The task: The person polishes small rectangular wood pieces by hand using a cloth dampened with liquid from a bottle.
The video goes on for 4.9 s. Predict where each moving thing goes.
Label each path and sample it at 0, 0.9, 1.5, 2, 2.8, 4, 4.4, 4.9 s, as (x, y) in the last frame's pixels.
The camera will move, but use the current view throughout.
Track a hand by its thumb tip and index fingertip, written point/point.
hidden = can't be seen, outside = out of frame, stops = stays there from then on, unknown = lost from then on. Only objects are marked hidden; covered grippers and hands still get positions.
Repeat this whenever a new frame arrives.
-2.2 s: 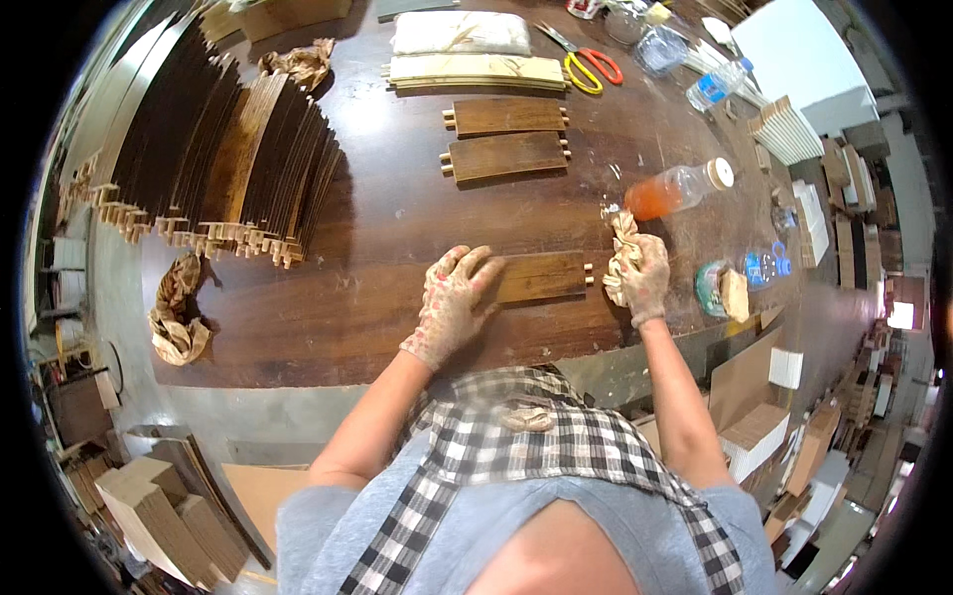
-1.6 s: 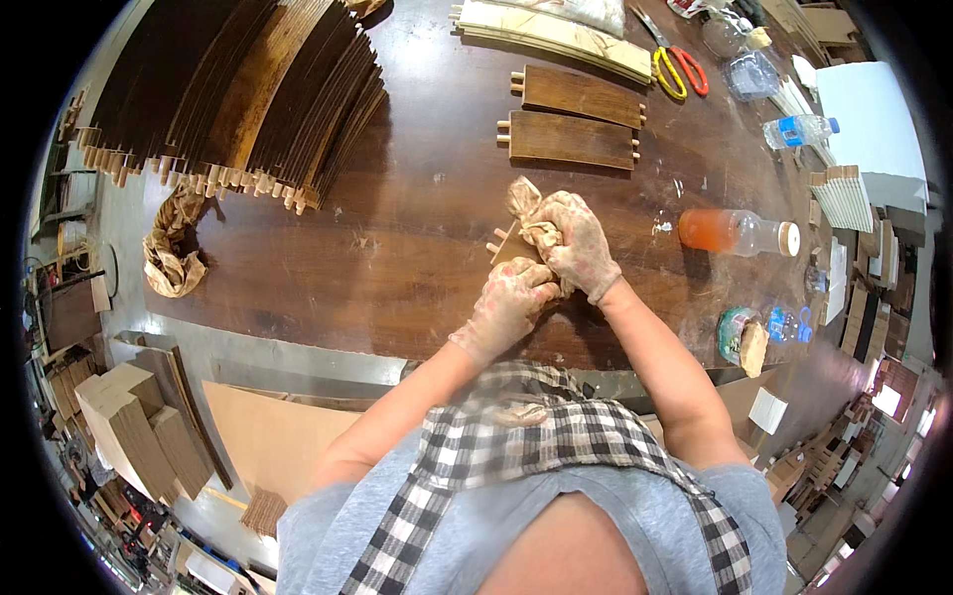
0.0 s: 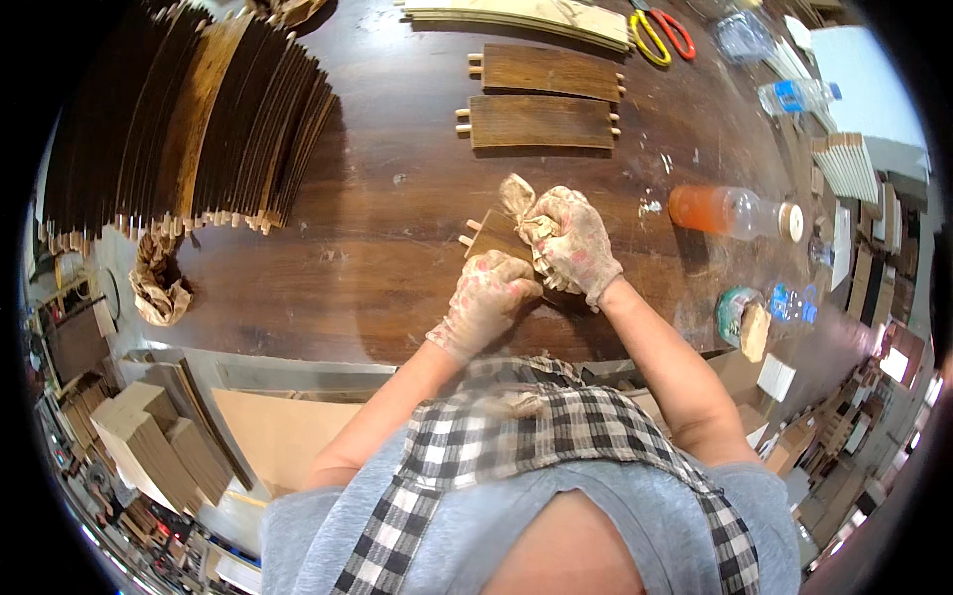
crumpled beige polishing cloth: (530, 223) (629, 285) (646, 271) (655, 274) (612, 220) (637, 277) (597, 216) (624, 246)
dark wood slat with pegs: (514, 250) (538, 258) (547, 265) (544, 278) (530, 240) (551, 75) stops
dark wood slat with pegs: (539, 122) (539, 122) (539, 122) (539, 122) (539, 122) (550, 258) (542, 261) (553, 260)
left hand: (526, 299)/(536, 296) (524, 285)/(534, 284) (518, 272)/(543, 230) (512, 249)/(486, 184) (508, 282)/(498, 214) (488, 283)/(475, 212) (495, 287)/(485, 217) (497, 288)/(492, 223)
right hand: (531, 231)/(535, 219) (613, 268)/(611, 262) (642, 270)/(651, 256) (660, 258)/(662, 251) (615, 226)/(623, 208) (635, 259)/(633, 237) (576, 231)/(591, 209) (610, 255)/(621, 238)

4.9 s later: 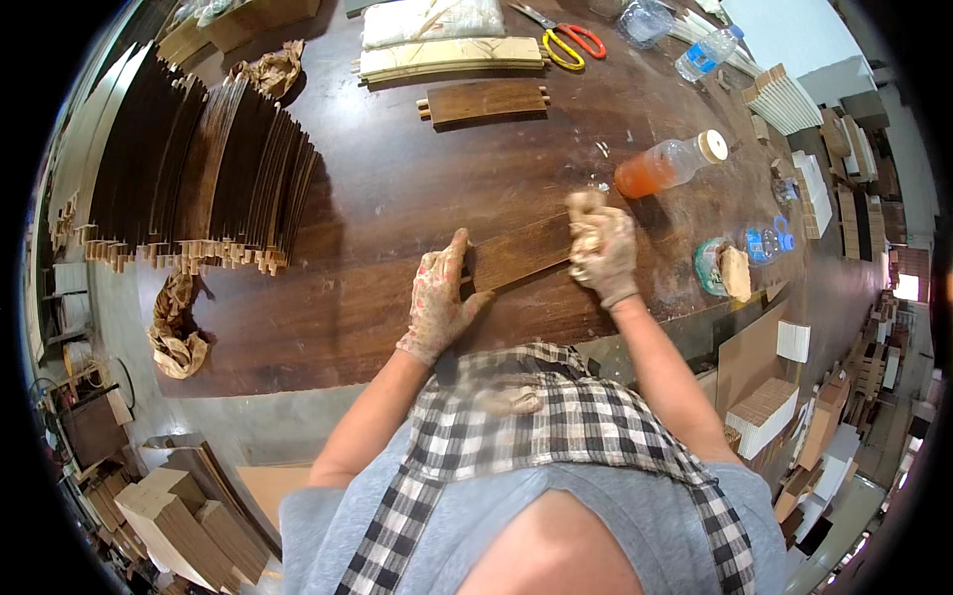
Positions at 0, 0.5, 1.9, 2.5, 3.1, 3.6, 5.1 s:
crumpled beige polishing cloth: (587, 231) (660, 330) (529, 260) (527, 261) (660, 270) (665, 302) (595, 295)
dark wood slat with pegs: (521, 251) (531, 254) (515, 253) (517, 255) (532, 253) (541, 243) (518, 250)
tan rectangular pad: (734, 274) (734, 274) (497, 232) (495, 234) (644, 227) (660, 247) (586, 259)
left hand: (482, 294)/(463, 233) (471, 284)/(469, 256) (485, 284)/(475, 266) (484, 284)/(475, 268) (462, 270)/(455, 254) (487, 272)/(509, 222) (464, 294)/(471, 256)
right hand: (576, 242)/(582, 224) (660, 303)/(665, 312) (519, 242)/(519, 214) (518, 246)/(519, 223) (646, 242)/(653, 222) (667, 267)/(673, 251) (572, 289)/(583, 270)

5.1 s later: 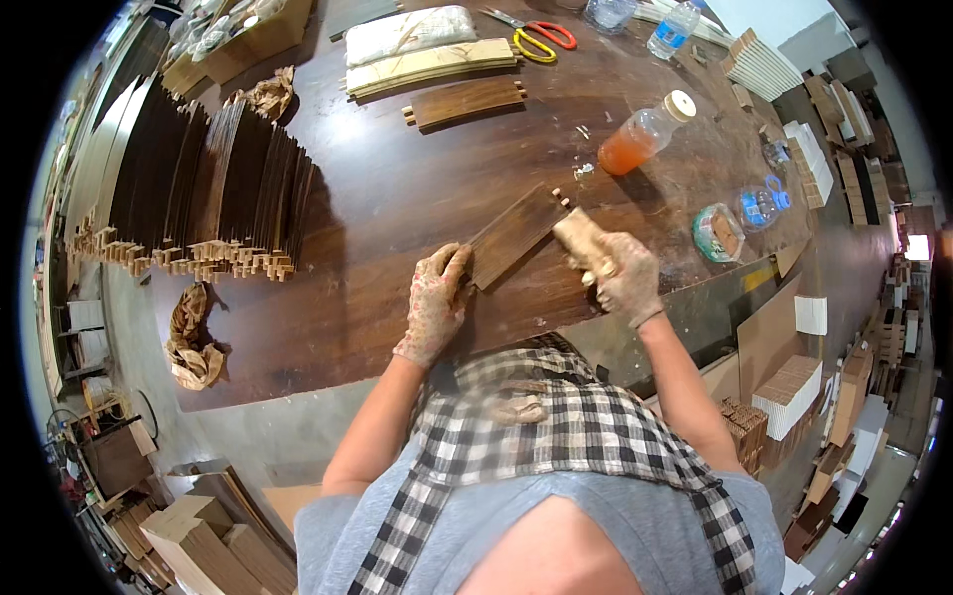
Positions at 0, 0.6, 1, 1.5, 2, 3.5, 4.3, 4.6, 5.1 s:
crumpled beige polishing cloth: (594, 274) (588, 241) (716, 291) (744, 170) (676, 126) (522, 201) (454, 237) (471, 227) (573, 186)
dark wood slat with pegs: (512, 235) (514, 241) (513, 241) (522, 240) hidden (509, 252) (531, 253) (533, 256) (524, 247)
tan rectangular pad: (582, 239) (570, 193) (715, 234) (724, 237) (733, 239) stops
left hand: (466, 285)/(469, 246) (457, 286)/(465, 246) (448, 280)/(461, 247) (456, 253)/(470, 220) (638, 177)/(644, 125) (531, 295)/(539, 275) (541, 300)/(547, 289) (542, 300)/(546, 292) (534, 288)/(539, 282)
right hand: (572, 270)/(580, 250) (585, 217)/(586, 193) (718, 254)/(719, 244) (744, 159)/(752, 145) (665, 129)/(683, 106) (529, 215)/(530, 197) (476, 241)/(470, 231) (485, 239)/(477, 231) (571, 194)/(570, 184)

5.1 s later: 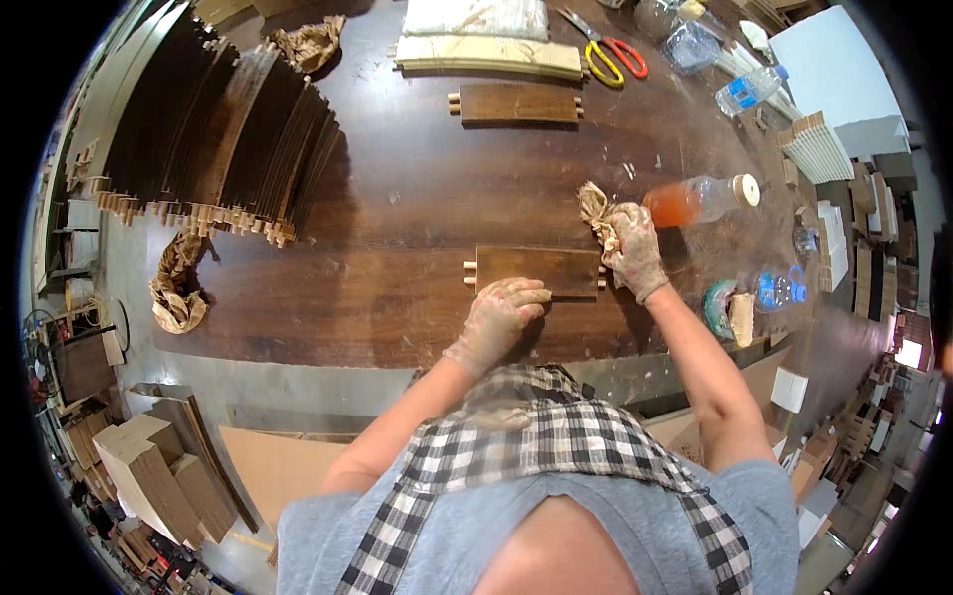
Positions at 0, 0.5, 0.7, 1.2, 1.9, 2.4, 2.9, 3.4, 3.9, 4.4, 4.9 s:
crumpled beige polishing cloth: (602, 223) (609, 230) (529, 239) (542, 230) (617, 230) (509, 260) (521, 264) (591, 309) (616, 289) (652, 288) (714, 303)
dark wood slat with pegs: (536, 272) (536, 271) (526, 269) (530, 278) (531, 288) (526, 297) stops
left hand: (535, 317)/(541, 312) (523, 312)/(533, 295) (508, 293)/(494, 236) (518, 305)/(496, 235) (500, 310)/(493, 240) (496, 316)/(495, 256) (497, 320)/(497, 264) (500, 306)/(496, 242) (594, 290)/(597, 280) (626, 304)/(635, 285) (655, 225)/(656, 174)
right hand: (597, 231)/(599, 220) (602, 236)/(607, 222) (541, 246)/(550, 232) (552, 253)/(553, 237) (613, 231)/(615, 211) (522, 274)/(528, 263) (531, 277)/(541, 267) (596, 282)/(588, 273) (622, 262)/(615, 257) (667, 276)/(652, 260) (712, 283)/(718, 274)

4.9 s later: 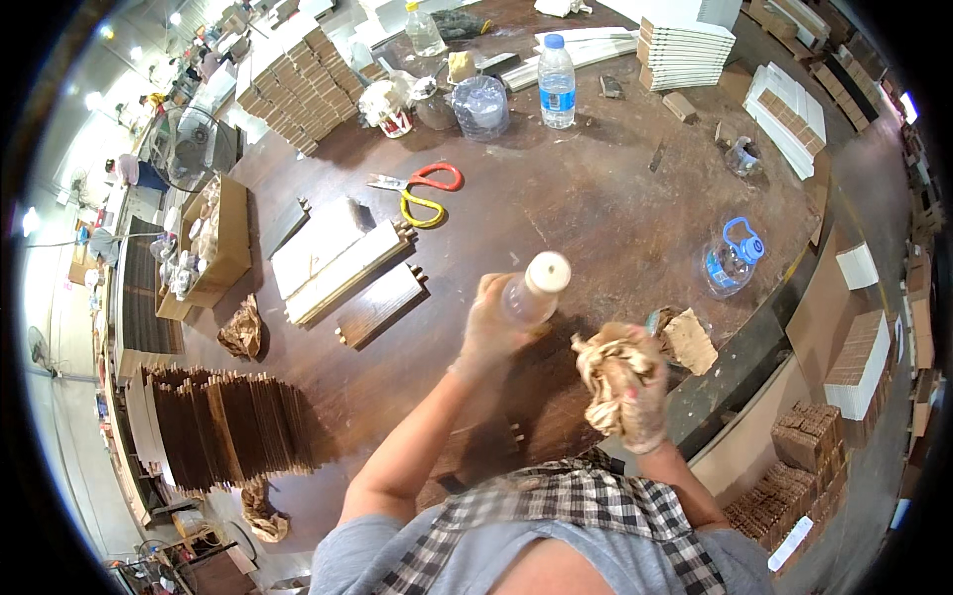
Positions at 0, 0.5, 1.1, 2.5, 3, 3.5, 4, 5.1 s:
crumpled beige polishing cloth: (612, 375) (571, 353) (542, 313) (479, 418) (440, 435) (453, 432) (503, 412) (483, 413)
bottle of orange liquid: (529, 296) (493, 349) (507, 312) stops
left hand: (542, 318)/(511, 274) (456, 354)/(457, 317) (544, 317)/(509, 279) (474, 463)/(463, 453) (470, 463)/(460, 453) (463, 467)/(459, 456) stops
right hand: (598, 358)/(603, 341) (571, 328)/(572, 315) (530, 303)/(532, 279) (479, 418)/(477, 414) (442, 429)/(435, 422) (458, 426)/(455, 419) (491, 414)/(482, 405) (483, 411)/(475, 406)

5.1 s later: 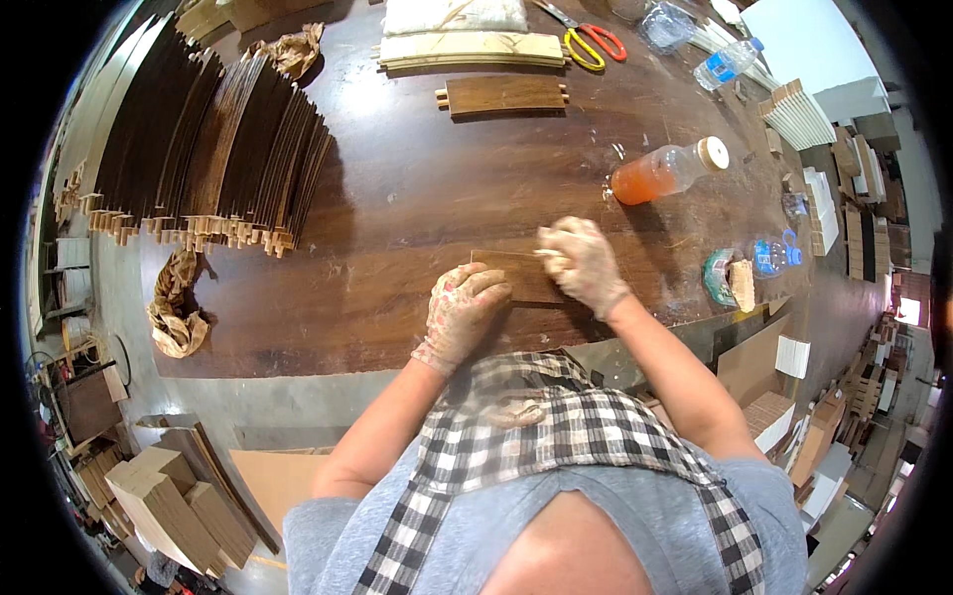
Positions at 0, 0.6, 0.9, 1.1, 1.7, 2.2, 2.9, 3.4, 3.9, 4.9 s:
crumpled beige polishing cloth: (552, 256) (614, 263) (511, 251) (523, 248) (595, 252) (607, 253) (502, 246) (558, 275) (502, 227) (542, 152)
dark wood slat with pegs: (521, 278) (534, 277) (524, 284) (521, 279) (536, 279) (517, 240) (498, 218) (471, 219) (486, 235) (507, 99)
left hand: (499, 304)/(509, 290) (498, 299)/(504, 288) (503, 299)/(477, 233) (502, 301)/(473, 231) (500, 304)/(503, 243) (503, 228)/(529, 233) (454, 212)/(508, 212) (440, 202)/(453, 202) (484, 272)/(459, 212) (472, 130)/(447, 78)
right hand: (554, 254)/(547, 245) (603, 256)/(604, 248) (510, 256)/(512, 247) (513, 248)/(520, 239) (583, 244)/(587, 238) (590, 249)/(602, 235) (495, 250)/(490, 240) (543, 275)/(546, 266) (503, 226)/(503, 212) (540, 131)/(548, 124)

